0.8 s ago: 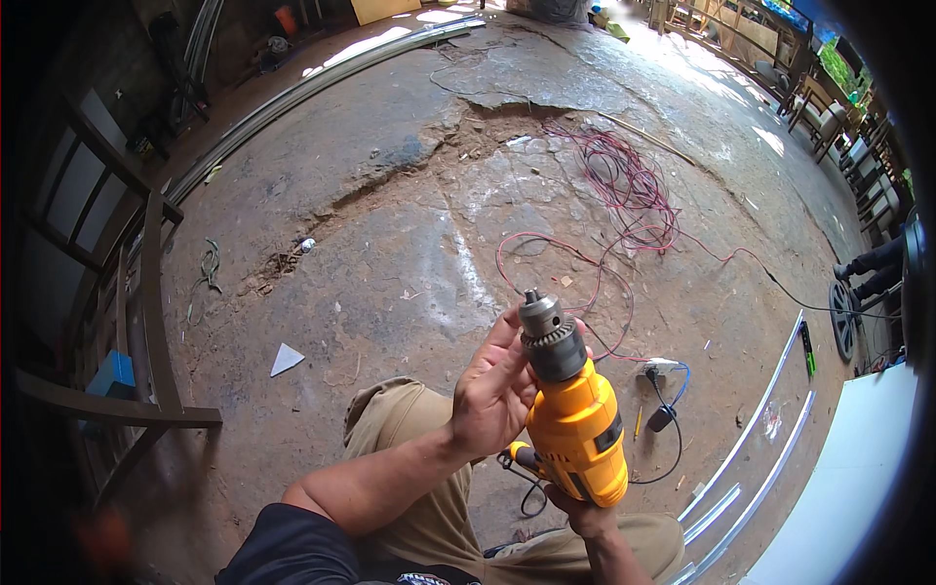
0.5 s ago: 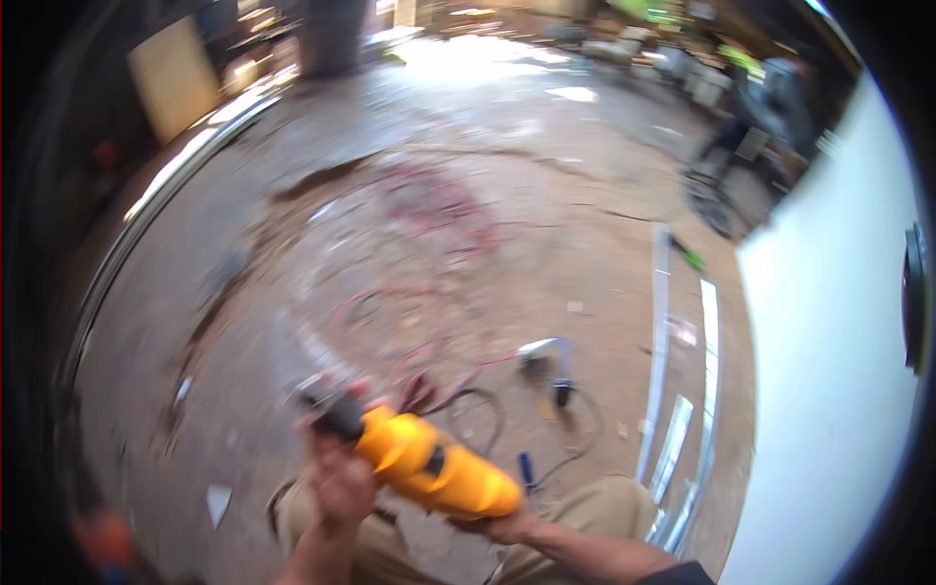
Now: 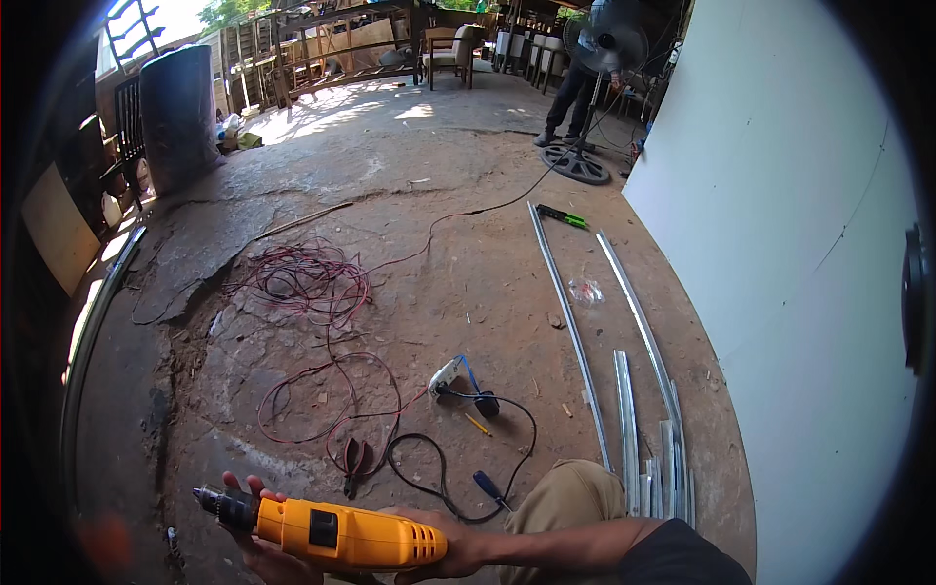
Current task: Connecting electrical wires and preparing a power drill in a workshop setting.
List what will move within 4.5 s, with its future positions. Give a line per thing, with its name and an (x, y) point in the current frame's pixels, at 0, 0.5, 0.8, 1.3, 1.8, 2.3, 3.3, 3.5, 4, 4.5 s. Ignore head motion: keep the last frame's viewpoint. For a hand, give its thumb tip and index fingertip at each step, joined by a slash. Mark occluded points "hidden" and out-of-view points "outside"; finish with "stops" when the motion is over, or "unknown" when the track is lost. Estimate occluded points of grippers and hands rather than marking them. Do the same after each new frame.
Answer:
yellow power drill: (336, 532) (339, 519) (343, 509) (341, 530) (319, 546) (313, 534) (323, 554) (324, 555) (336, 528) (315, 509)
left hand: (231, 514)/(223, 475) (268, 518)/(291, 481) (250, 527)/(304, 456) (242, 544)/(296, 466) (225, 544)/(272, 468) (231, 541)/(277, 461) (216, 532)/(265, 458) (216, 539)/(262, 463) (243, 512)/(293, 454) (299, 529)/(321, 480)
right hand: (399, 579)/(369, 519) (401, 565)/(380, 515) (419, 556)/(414, 526) (417, 563)/(426, 534) (402, 562)/(378, 500) (406, 566)/(393, 537) (408, 572)/(392, 536) (400, 564)/(382, 524) (422, 563)/(414, 534) (412, 548)/(405, 526)

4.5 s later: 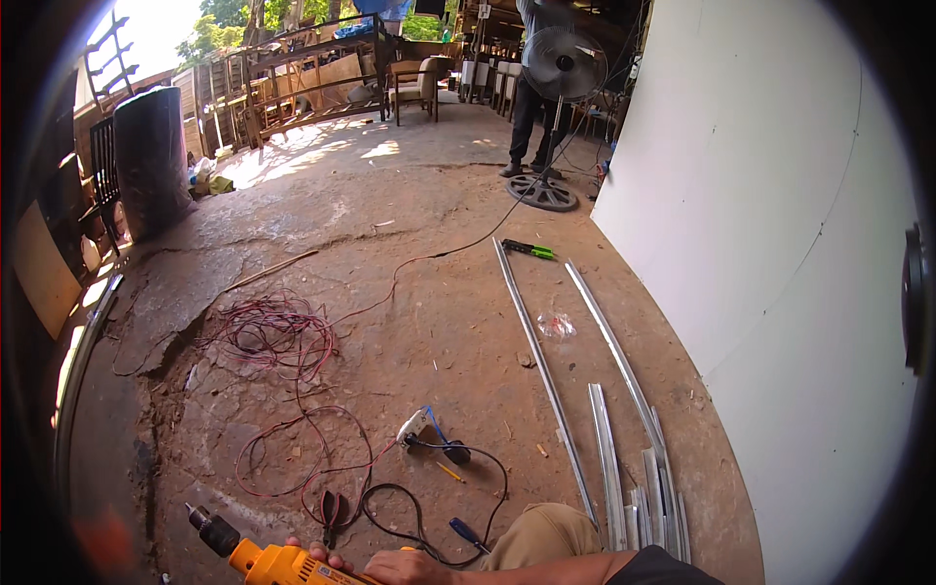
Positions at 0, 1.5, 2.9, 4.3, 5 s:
yellow power drill: (285, 567) (295, 568) (287, 582) outside (341, 533)
left hand: (273, 584)/(288, 541) (268, 579)/(289, 533) outside/(281, 545) (275, 581)/(307, 549) (395, 574)/(377, 540)
right hand: outside/(372, 582) outside outside outside (390, 560)/(385, 543)

